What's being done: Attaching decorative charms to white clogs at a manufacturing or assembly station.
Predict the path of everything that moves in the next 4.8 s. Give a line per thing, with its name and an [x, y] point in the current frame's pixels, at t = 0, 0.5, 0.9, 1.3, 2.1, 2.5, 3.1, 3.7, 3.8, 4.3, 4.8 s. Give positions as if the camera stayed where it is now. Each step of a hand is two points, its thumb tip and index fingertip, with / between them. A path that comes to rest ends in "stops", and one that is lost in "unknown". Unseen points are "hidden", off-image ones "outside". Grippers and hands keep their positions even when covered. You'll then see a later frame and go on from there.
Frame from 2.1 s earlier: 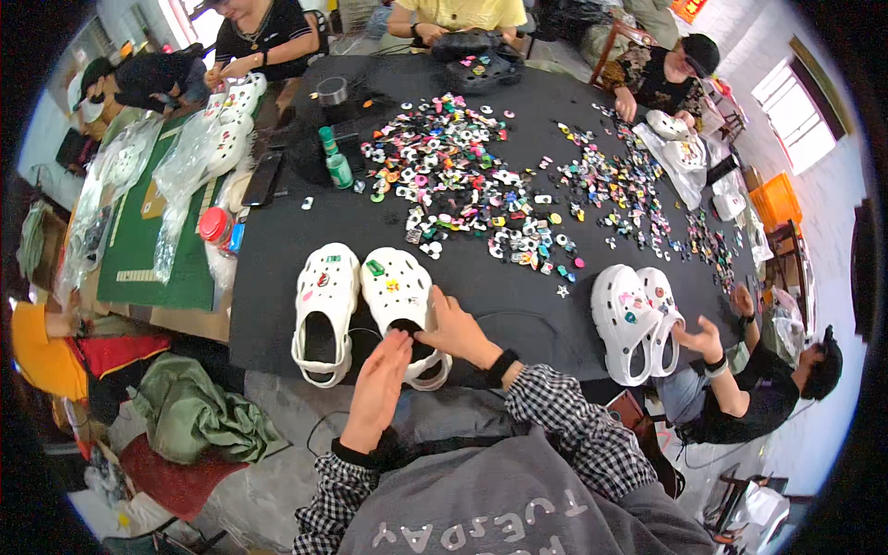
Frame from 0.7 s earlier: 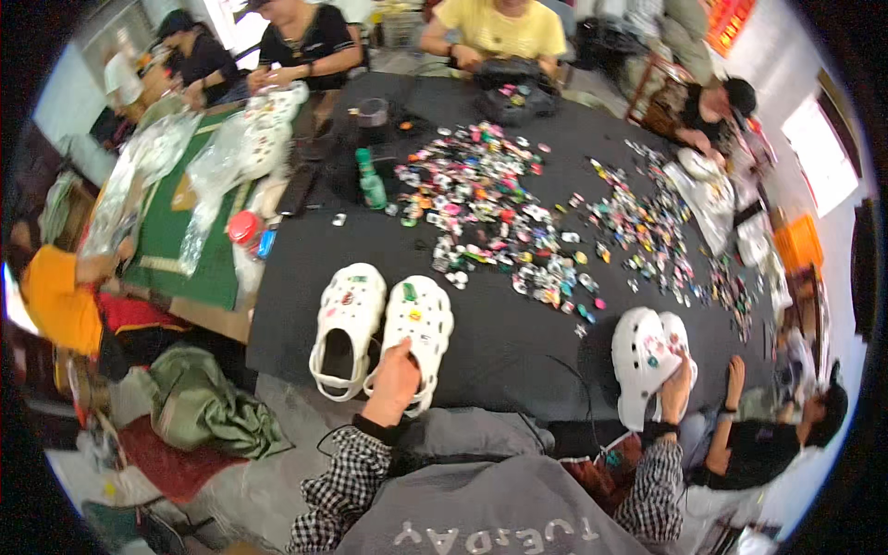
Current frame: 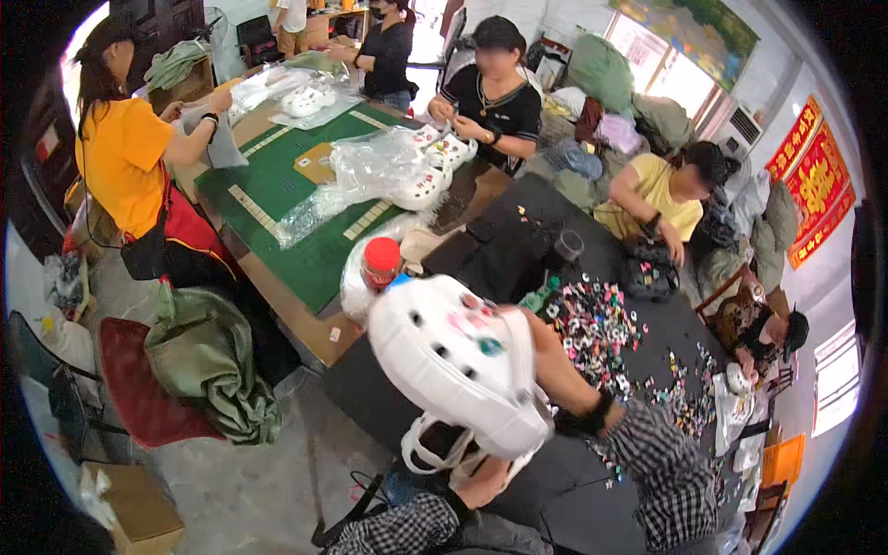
white clog with green and yellow charms: [488, 465] [513, 442] [506, 438] [502, 439] [511, 444] [509, 440] [501, 439] [506, 441] [502, 441] [503, 438] [520, 455]
pair of decorated white clogs: [458, 364] [351, 191] stops
left hand: [513, 467]/[522, 452] [523, 472]/[533, 459] [503, 452]/[506, 459] [496, 442]/[502, 437] [505, 451]/[508, 444] [483, 461]/[486, 465] [486, 448]/[490, 443] [500, 439]/[505, 433] [494, 438]/[503, 436] [499, 437]/[504, 431] [514, 458]/[515, 458]
right hand: [508, 342]/[504, 312] [388, 119]/[394, 95] [685, 372]/[674, 344] [756, 510]/[759, 497] [607, 426]/[605, 419] [594, 410]/[597, 395] [590, 417]/[593, 409] [598, 397]/[596, 393] [594, 397]/[594, 393] [604, 410]/[605, 407] [603, 399]/[598, 395]

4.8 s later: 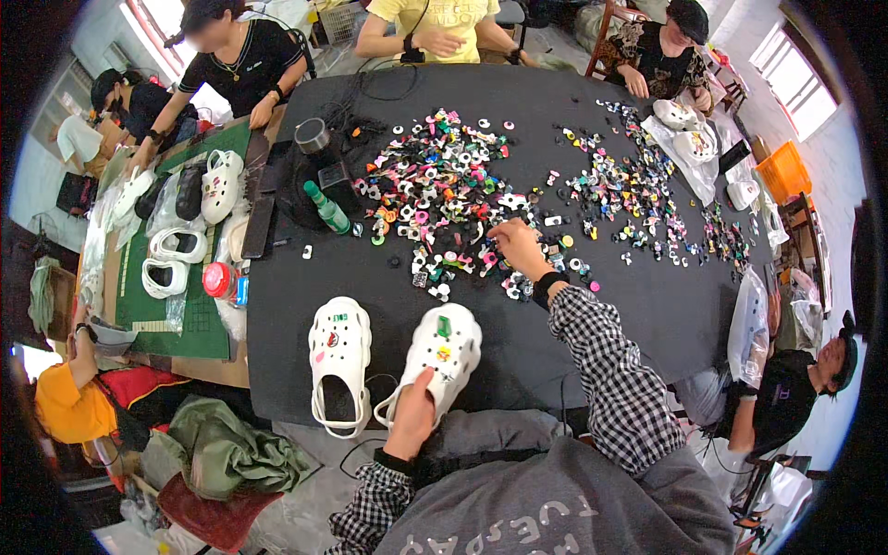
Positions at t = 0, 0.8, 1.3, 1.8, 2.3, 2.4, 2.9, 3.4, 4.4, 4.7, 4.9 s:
white clog with green and yellow charms: [437, 361] [460, 369] [461, 367] [457, 363] [454, 361] [455, 361] [453, 361] [453, 361] [450, 363] [449, 368] [447, 372]
round red charm: hidden hidden hidden hidden hidden hidden [491, 311] [501, 336] [466, 350] hidden hidden
small black-and-white charm: hidden hidden hidden hidden hidden hidden hidden [515, 345] [479, 341] [468, 339] [464, 336]
left hand: [428, 370]/[439, 365] [464, 377]/[468, 370] [464, 372]/[469, 364] [447, 368]/[462, 361] [442, 364]/[453, 348] [441, 364]/[453, 348] [441, 363]/[454, 354] [437, 366]/[446, 358] stops
right hand: [499, 236]/[492, 235] [463, 227]/[453, 220] [469, 232]/[470, 222] [490, 250]/[485, 242] [496, 269]/[488, 260] [497, 272]/[488, 264] [504, 305]/[493, 303] [514, 330]/[507, 329] [477, 349]/[472, 345] [453, 354]/[452, 348] [452, 354]/[453, 346]

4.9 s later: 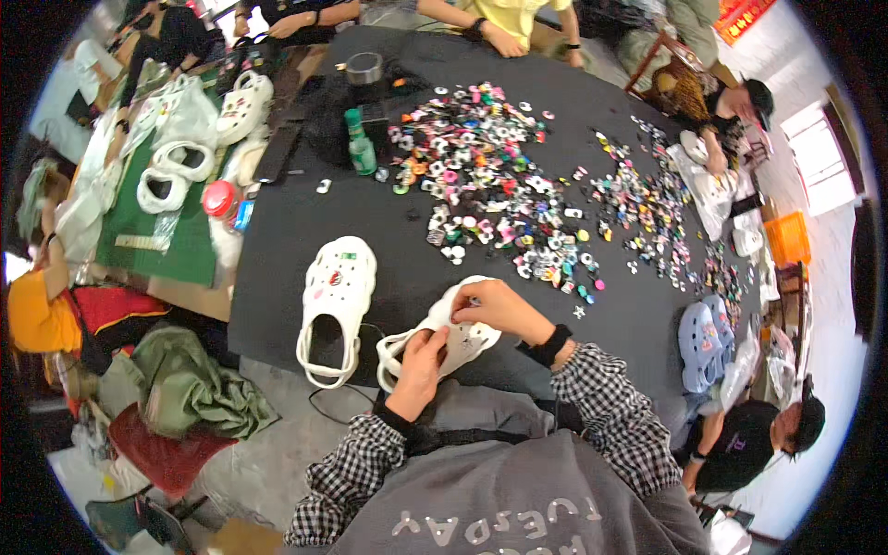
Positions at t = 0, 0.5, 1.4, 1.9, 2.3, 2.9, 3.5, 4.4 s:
white clog with green and yellow charms: [447, 336] [451, 342] [459, 334] [462, 335] [464, 333] [458, 336] [467, 327] [452, 325]
round red charm: hidden hidden hidden hidden [468, 322] [462, 319] [455, 317] [443, 321]
small black-and-white charm: [473, 301] [480, 302] [493, 304] [479, 303] hidden hidden [551, 301] [489, 323]
left hand: [442, 327]/[451, 326] [456, 333]/[464, 329] [461, 330]/[464, 323] [464, 325]/[457, 319] [464, 327]/[459, 324] [462, 327]/[456, 333] [448, 322]/[460, 328] [454, 350]/[461, 337]
right hand: [458, 317]/[459, 310] [468, 325]/[465, 319] [475, 316]/[480, 310] [469, 320]/[474, 309] [473, 325]/[470, 293] [469, 327]/[471, 303] [547, 302]/[541, 293] [493, 326]/[497, 319]

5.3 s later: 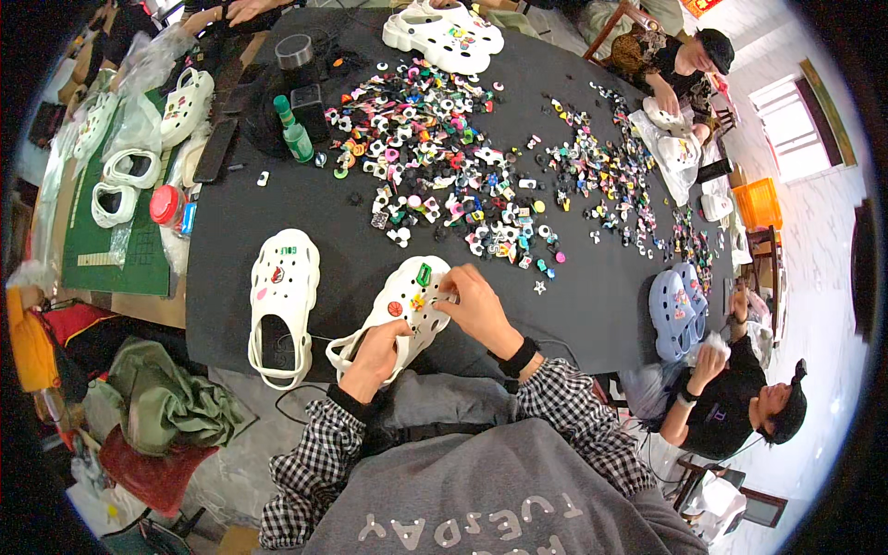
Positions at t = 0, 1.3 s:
right hand: [440, 306]/[446, 287] [430, 305]/[439, 259]

